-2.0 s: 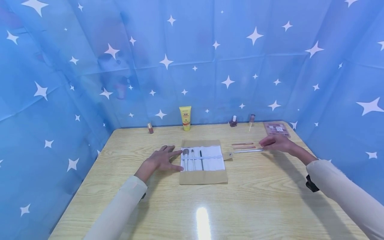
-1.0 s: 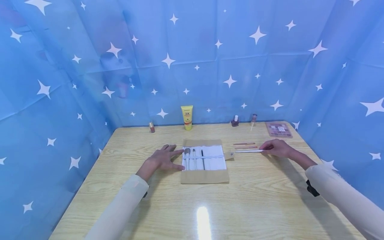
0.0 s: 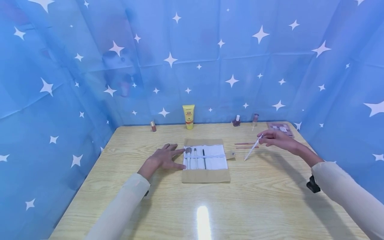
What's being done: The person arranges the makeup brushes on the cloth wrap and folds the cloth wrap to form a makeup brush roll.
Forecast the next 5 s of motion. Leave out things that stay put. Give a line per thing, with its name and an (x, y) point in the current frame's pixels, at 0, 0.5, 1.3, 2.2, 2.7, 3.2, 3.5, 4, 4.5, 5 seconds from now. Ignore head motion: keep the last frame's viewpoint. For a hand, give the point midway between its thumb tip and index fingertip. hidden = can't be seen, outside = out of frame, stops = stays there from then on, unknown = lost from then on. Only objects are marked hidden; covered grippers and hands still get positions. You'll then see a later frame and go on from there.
slim white makeup brush: (253, 147) (249, 145) (232, 136) (214, 139) (211, 141) (211, 146) (211, 150) (212, 155) (212, 159) (212, 160)
right hand: (265, 139) (258, 133) (238, 126) (220, 127) (216, 131) (216, 136) (215, 140) (215, 146) (216, 148) (217, 152)

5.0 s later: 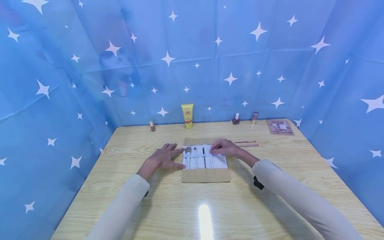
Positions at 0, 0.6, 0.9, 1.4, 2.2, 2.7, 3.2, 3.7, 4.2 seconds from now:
slim pink makeup brush: (248, 146) (248, 146) (248, 146) (248, 146) (248, 146) (247, 146) (247, 146) (248, 146) (244, 135)
right hand: (216, 151) (218, 152) (223, 150) (235, 144) (255, 141) (258, 145) (259, 147) (259, 142) (252, 130)

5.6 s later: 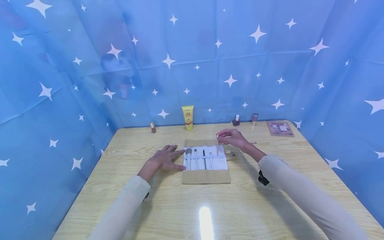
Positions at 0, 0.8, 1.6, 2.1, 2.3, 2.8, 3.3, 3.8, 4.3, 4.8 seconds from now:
slim pink makeup brush: (218, 146) (216, 151) (218, 159) stops
slim pink makeup brush: (252, 143) (252, 143) (252, 143) (252, 143) (252, 143) (252, 143) (252, 143) (252, 143) (252, 143) (244, 143)
right hand: (223, 137) (221, 142) (222, 150) (222, 153) (223, 154) (225, 154) (232, 148) (242, 138) (251, 138) (255, 141)

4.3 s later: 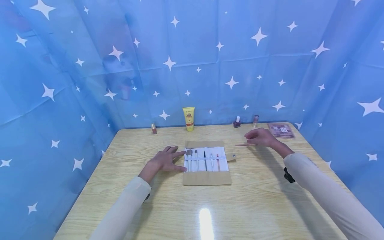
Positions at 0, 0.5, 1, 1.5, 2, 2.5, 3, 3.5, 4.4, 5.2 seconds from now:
slim pink makeup brush: (245, 145) (245, 145) (245, 144) (247, 142) (245, 144) (243, 137) (242, 139) (236, 142) (223, 147) (221, 154)
right hand: (252, 139) (255, 143) (257, 146) (258, 144) (256, 139) (255, 132) (250, 131) (243, 132) (229, 137) (226, 144)

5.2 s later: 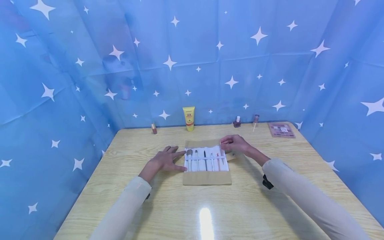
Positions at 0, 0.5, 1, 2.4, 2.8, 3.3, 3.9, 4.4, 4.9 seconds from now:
slim pink makeup brush: (218, 162) (218, 162) (218, 162) (218, 155) (214, 154) (212, 152) (213, 154) (213, 155) hidden
slim pink makeup brush: (221, 154) (223, 159) (223, 161) (222, 155) (219, 152) (213, 148) (213, 150) (212, 152) hidden
right hand: (226, 144) (226, 150) (227, 153) (227, 163) (232, 169) (232, 165) (233, 176) (236, 173) (236, 161)

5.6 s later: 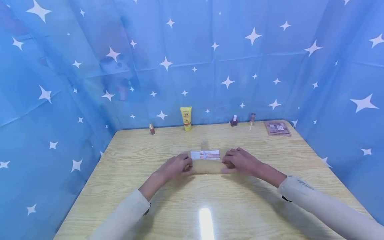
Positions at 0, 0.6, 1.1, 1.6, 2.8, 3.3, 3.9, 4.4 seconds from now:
tan cloth brush wrap with white lining: (208, 163) (206, 157) stops
left hand: (197, 170) (195, 158) (195, 152) (197, 152) (207, 146) (209, 147) (207, 150) (209, 153)
right hand: (228, 168) (227, 156) (226, 151) (214, 152) stops

